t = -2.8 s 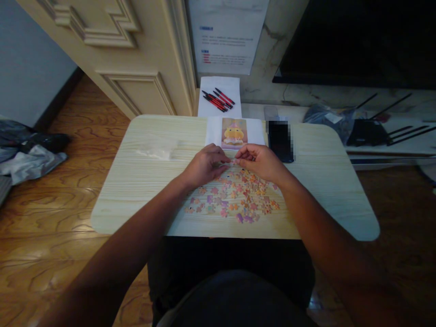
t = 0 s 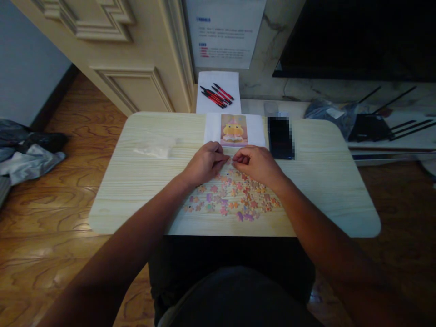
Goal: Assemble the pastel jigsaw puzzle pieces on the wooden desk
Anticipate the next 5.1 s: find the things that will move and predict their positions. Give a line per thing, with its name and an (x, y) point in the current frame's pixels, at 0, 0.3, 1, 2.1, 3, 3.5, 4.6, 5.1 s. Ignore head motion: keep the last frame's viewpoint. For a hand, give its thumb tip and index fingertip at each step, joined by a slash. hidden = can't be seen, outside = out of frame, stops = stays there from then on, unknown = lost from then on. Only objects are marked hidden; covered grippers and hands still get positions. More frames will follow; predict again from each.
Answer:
left hand: (227, 160)/(229, 163) (228, 163)/(229, 163) (230, 163)/(231, 165) (230, 162)/(231, 166) (228, 162)/(230, 167) (229, 162)/(229, 166) (225, 161)/(229, 154) (216, 158)/(220, 156)
right hand: (236, 164)/(234, 164) (236, 164)/(234, 163) (234, 163)/(232, 163) (235, 162)/(232, 165) (235, 165)/(235, 172) (236, 163)/(231, 161) (235, 164)/(233, 163) (244, 161)/(241, 162)

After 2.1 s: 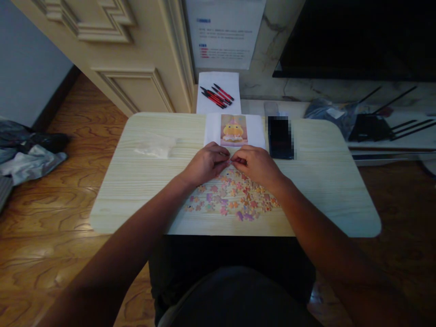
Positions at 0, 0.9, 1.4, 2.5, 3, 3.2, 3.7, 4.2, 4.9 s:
left hand: (229, 162)/(231, 166) (228, 162)/(230, 167) (229, 162)/(229, 166) (225, 161)/(229, 154) (216, 158)/(220, 156) (212, 161)/(211, 161) (213, 167)/(213, 167) (214, 164)/(210, 163) (213, 163)/(211, 163)
right hand: (235, 162)/(232, 165) (235, 165)/(235, 172) (236, 163)/(231, 161) (235, 164)/(233, 163) (244, 161)/(241, 162) (249, 164)/(245, 163) (247, 169)/(243, 170) (260, 176)/(257, 176) (256, 181)/(258, 180)

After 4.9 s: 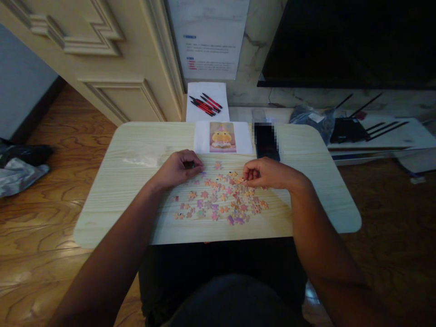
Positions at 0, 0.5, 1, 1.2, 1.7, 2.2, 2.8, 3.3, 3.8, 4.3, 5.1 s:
right hand: (245, 185)/(247, 183) (250, 181)/(246, 182) (243, 175)/(240, 175) (244, 180)/(240, 178) (242, 179)/(238, 178) (236, 183)/(233, 183) (240, 187)/(235, 183) (240, 186)/(235, 182) (234, 183)/(234, 180) (232, 191)/(230, 186) (220, 186)/(214, 186)

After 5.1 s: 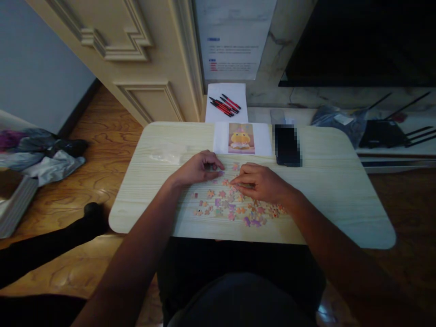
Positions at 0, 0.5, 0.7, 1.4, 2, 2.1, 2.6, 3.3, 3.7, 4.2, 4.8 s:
right hand: (237, 187)/(232, 186) (244, 177)/(241, 179) (242, 179)/(238, 179) (243, 181)/(244, 182) (246, 191)/(243, 192) (249, 192)/(244, 194) (242, 200)/(243, 200) (245, 190)/(243, 188) (245, 181)/(248, 179) stops

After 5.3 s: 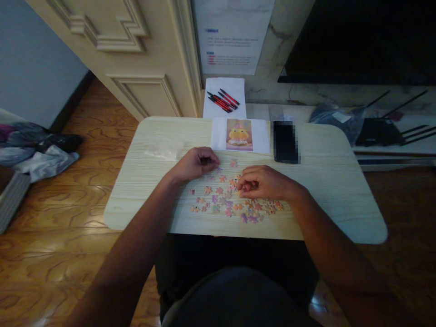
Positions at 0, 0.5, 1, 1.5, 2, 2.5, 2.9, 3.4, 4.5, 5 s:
small pink puzzle piece: hidden hidden hidden hidden hidden hidden hidden (241, 195) (235, 167) (233, 168)
left hand: (218, 167)/(217, 167) (217, 168)/(217, 166) (218, 167)/(217, 167) (218, 167)/(218, 167) (218, 167)/(217, 167) (218, 166)/(218, 167) (218, 166)/(218, 167) (218, 167)/(218, 167) (226, 170)/(237, 172) (225, 171)/(238, 172)
right hand: (240, 196)/(240, 194) (251, 185)/(249, 185) (247, 192)/(246, 190) (246, 192)/(248, 191) (245, 192)/(245, 187) (247, 190)/(248, 192) (244, 191)/(246, 193) (245, 194)/(247, 196) (237, 169)/(237, 167) (235, 172)/(234, 170)

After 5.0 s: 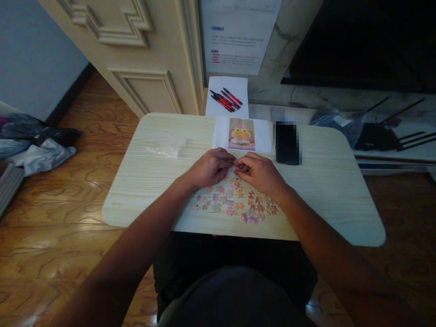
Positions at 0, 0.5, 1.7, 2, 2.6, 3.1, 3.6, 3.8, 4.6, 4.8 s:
left hand: (226, 170)/(239, 172) (220, 168)/(237, 170) (222, 167)/(235, 170) (224, 167)/(236, 170) (221, 169)/(236, 170) (221, 169)/(235, 170) (221, 168)/(238, 169) (220, 169)/(237, 166) (214, 169)/(218, 166) (211, 177)/(216, 175)
right hand: (237, 172)/(236, 169) (236, 171)/(235, 170) (236, 171)/(236, 171) (236, 171)/(236, 171) (236, 170)/(237, 173) (236, 170)/(234, 172) (234, 170)/(235, 170) (235, 171)/(235, 167) (250, 170)/(249, 170) (253, 166)/(252, 168)

